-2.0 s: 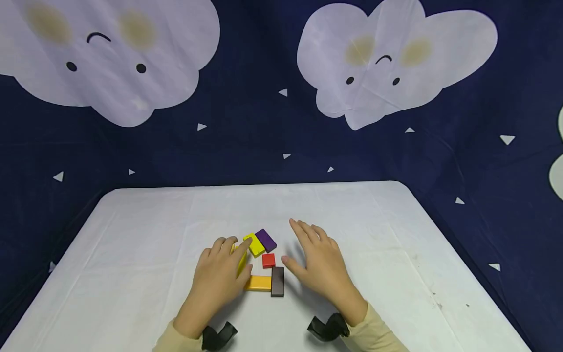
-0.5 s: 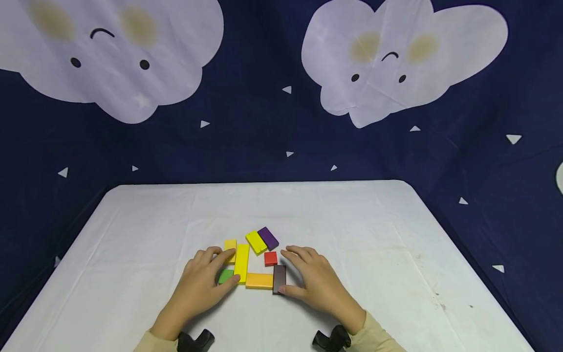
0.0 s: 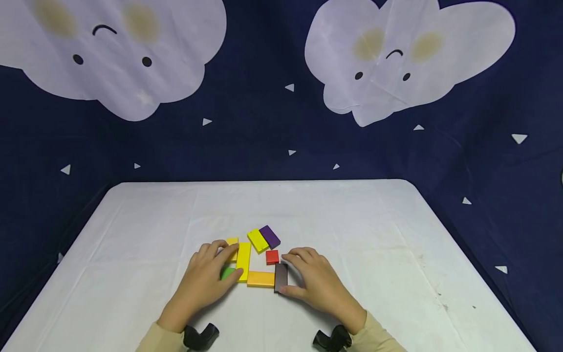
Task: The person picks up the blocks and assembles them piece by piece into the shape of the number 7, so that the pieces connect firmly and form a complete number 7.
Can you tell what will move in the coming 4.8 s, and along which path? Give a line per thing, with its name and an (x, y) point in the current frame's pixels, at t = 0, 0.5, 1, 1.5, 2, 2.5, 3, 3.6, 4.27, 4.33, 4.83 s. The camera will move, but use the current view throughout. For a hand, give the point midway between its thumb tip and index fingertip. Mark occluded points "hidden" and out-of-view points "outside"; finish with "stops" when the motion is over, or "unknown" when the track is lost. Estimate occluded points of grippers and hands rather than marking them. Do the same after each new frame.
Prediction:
dark brown rectangular block: (281, 279) (281, 279) (281, 279) (281, 277) (281, 278) (285, 275) (293, 273) (309, 276) (312, 282) stops
left hand: (241, 259) (247, 252) (236, 245) (231, 245) stops
right hand: (281, 274) (281, 279) (281, 280) (281, 279) (280, 279) (283, 277) (291, 276) (306, 279) (309, 284) stops

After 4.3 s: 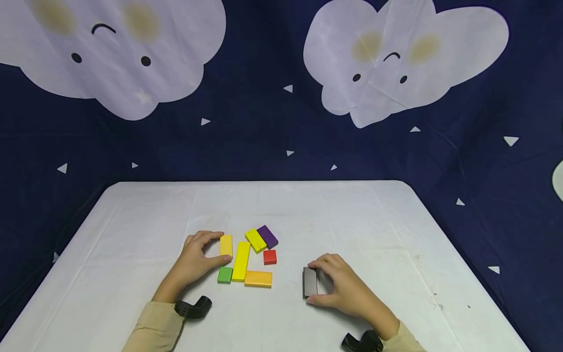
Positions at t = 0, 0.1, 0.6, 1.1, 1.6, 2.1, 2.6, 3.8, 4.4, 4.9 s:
light orange-yellow rectangular block: (226, 245) (226, 245) (226, 246) (226, 246) (226, 246) (225, 246) (226, 246) (223, 241) (254, 245) (284, 248)

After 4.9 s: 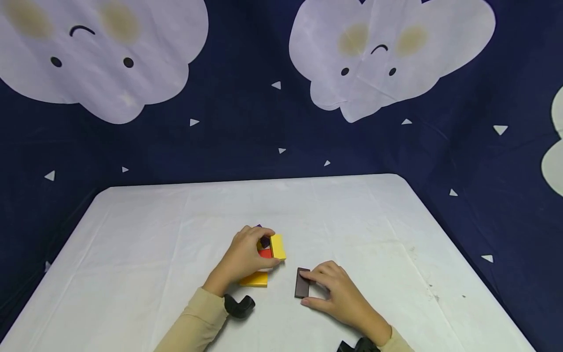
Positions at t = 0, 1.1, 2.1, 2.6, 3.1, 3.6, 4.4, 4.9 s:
light orange-yellow rectangular block: (278, 246) (302, 251) (304, 255) stops
left hand: (278, 249) (302, 251) stops

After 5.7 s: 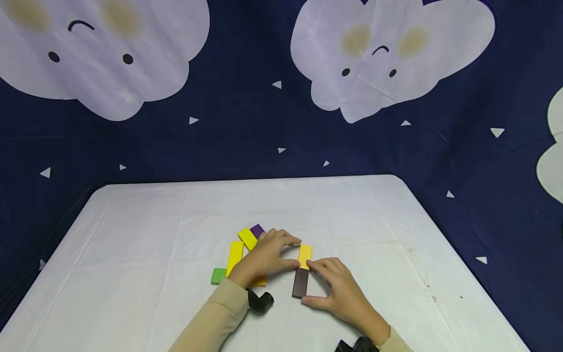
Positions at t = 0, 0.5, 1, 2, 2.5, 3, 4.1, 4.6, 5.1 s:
purple rectangular block: (258, 231) (258, 231) (258, 231) (258, 231) (258, 231) (261, 235) (263, 234) (265, 234) (276, 235)
left hand: (301, 254) (283, 257) (267, 262) (264, 254) (266, 239) (264, 233) (267, 234) (270, 234) (282, 235)

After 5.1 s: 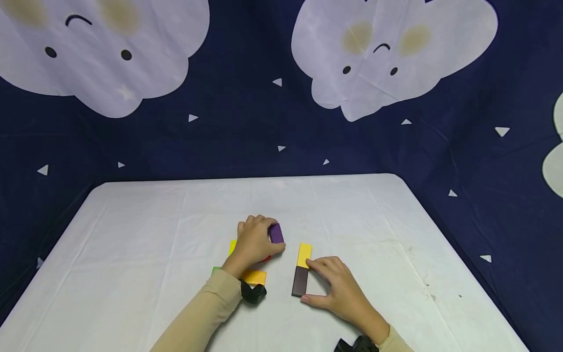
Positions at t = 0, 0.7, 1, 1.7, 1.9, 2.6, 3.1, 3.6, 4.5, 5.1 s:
purple rectangular block: (276, 234) (292, 232) (293, 230) (298, 228) (297, 229) (300, 232) stops
left hand: (282, 234) (298, 233) (298, 231) (303, 229) (303, 229) stops

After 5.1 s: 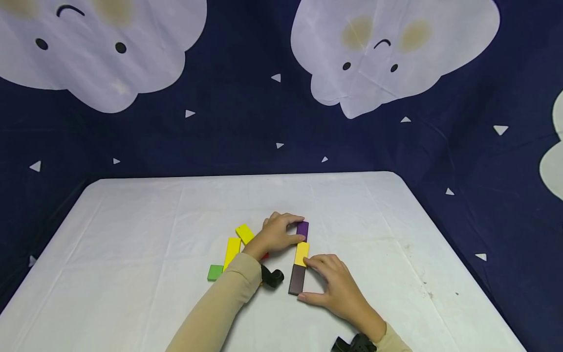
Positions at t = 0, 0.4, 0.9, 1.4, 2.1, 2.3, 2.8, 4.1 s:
left hand: (306, 229) (307, 229) (303, 228) (283, 221) (261, 228) (259, 229) (258, 232) (256, 244)

